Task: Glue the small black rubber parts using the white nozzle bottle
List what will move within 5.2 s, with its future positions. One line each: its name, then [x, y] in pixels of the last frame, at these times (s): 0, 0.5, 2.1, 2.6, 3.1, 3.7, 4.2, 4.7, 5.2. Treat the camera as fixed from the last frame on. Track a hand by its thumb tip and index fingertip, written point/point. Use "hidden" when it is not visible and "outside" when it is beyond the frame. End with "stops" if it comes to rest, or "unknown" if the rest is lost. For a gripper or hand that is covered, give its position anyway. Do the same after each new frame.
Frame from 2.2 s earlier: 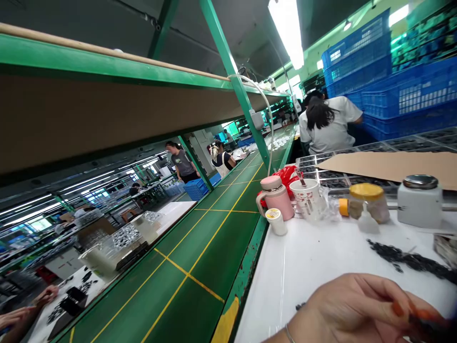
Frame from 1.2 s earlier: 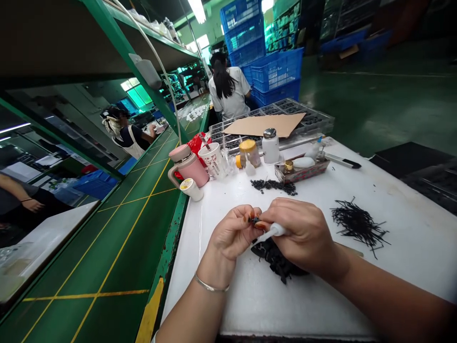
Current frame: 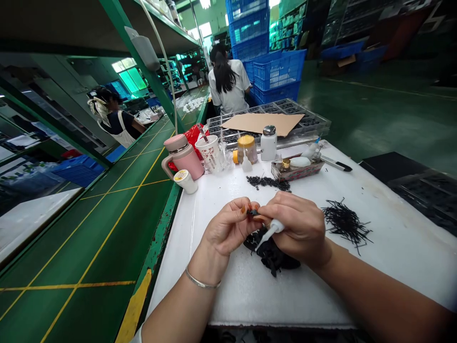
white nozzle glue bottle: [274, 228] [268, 213] hidden hidden [319, 211] [331, 219] [329, 192] [252, 199] [253, 204]
small black rubber part: [252, 212] [212, 243] [212, 243] [227, 221] [240, 200] [243, 208] [238, 205] [229, 202] [234, 206]
left hand: [254, 212]/[248, 211] [206, 180]/[205, 182] unknown
right hand: [265, 215]/[257, 218] [257, 223]/[273, 226] unknown

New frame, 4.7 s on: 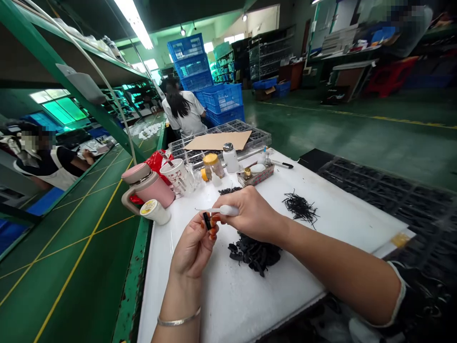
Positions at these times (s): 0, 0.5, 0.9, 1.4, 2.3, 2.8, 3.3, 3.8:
white nozzle glue bottle: [226, 211] [228, 215] [229, 214] [233, 208] [245, 192] stops
small black rubber part: [207, 221] [212, 224] [216, 220] [215, 219] [215, 212] [220, 215] stops
left hand: [209, 221]/[211, 214] [218, 222]/[219, 218] [222, 223]/[219, 221] [221, 225]/[217, 224] [212, 218]/[197, 200] [216, 221]/[202, 199] stops
right hand: [218, 215]/[214, 218] [226, 218]/[217, 217] [228, 220]/[221, 219] [219, 227]/[223, 217] [234, 193]/[235, 184] [231, 198]/[235, 195] stops

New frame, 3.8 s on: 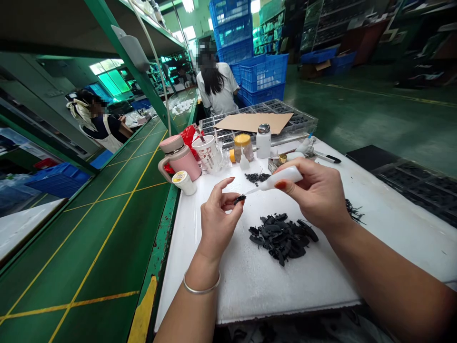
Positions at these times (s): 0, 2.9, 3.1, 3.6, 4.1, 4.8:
white nozzle glue bottle: [284, 177] hidden [288, 199] [287, 200] stops
small black rubber part: [241, 198] hidden [261, 201] stops
left hand: [244, 202]/[234, 179] [243, 191]/[242, 192] [240, 189]/[240, 188] [238, 187]/[240, 189] [245, 190]/[244, 191] [246, 191]/[244, 192]

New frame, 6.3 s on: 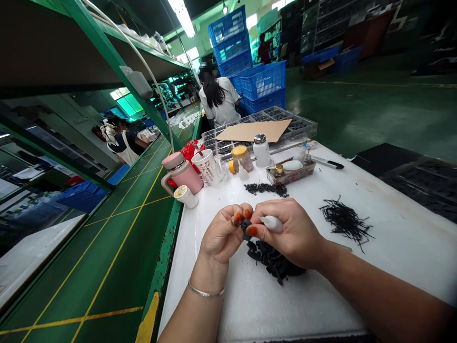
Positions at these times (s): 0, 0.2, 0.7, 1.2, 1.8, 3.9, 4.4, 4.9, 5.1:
white nozzle glue bottle: [272, 224] [271, 224] [272, 225] [270, 228] [268, 220] [274, 196] stops
small black rubber part: [246, 228] [245, 228] [248, 228] [248, 225] [249, 220] [212, 258] stops
right hand: [247, 229]/[259, 238] [247, 229]/[258, 237] [251, 228]/[255, 236] [256, 226]/[259, 236] [250, 222]/[255, 231] [256, 201]/[273, 206] [256, 200]/[273, 206] [256, 202]/[280, 207] [257, 201]/[278, 207]

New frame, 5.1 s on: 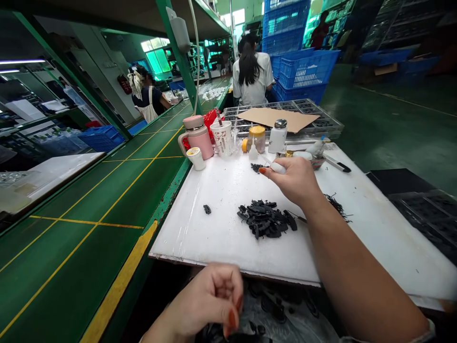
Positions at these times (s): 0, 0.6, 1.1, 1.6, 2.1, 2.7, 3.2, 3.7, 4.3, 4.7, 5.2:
white nozzle glue bottle: [277, 168] [276, 169] [277, 168] [343, 149] [330, 211] [344, 200] [308, 164] [273, 160] [277, 176] [276, 204] [272, 214]
small black rubber part: [207, 209] [207, 209] [207, 209] [218, 195] [231, 181] [245, 178] [244, 175] [245, 178] [236, 172] stops
left hand: [241, 319]/[239, 296] [200, 264]/[201, 265] [213, 300]/[209, 296] unknown
right hand: [261, 169]/[277, 178] [259, 170]/[273, 178] [261, 168]/[276, 178] [314, 155]/[311, 156] [329, 216]/[323, 215] [334, 199]/[333, 202] [288, 168]/[288, 167] [251, 164]/[254, 166] [268, 182]/[268, 186] [268, 211]/[270, 214] [266, 216]/[265, 218]

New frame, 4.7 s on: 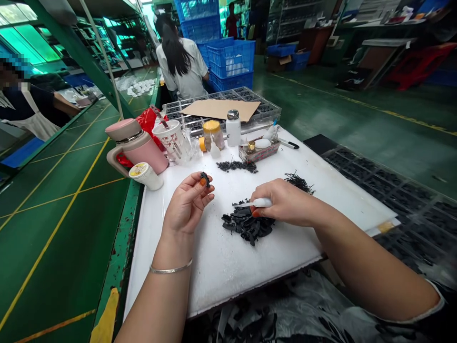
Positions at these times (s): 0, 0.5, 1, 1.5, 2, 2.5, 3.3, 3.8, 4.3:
white nozzle glue bottle: [260, 203] [258, 215] [256, 211] [251, 220] [245, 223] [275, 207] [299, 232] stops
right hand: [255, 213]/[258, 216] [254, 220]/[253, 222] [253, 213]/[245, 215] [253, 220]/[248, 223] [251, 224]/[251, 224] [258, 204]/[259, 204] unknown

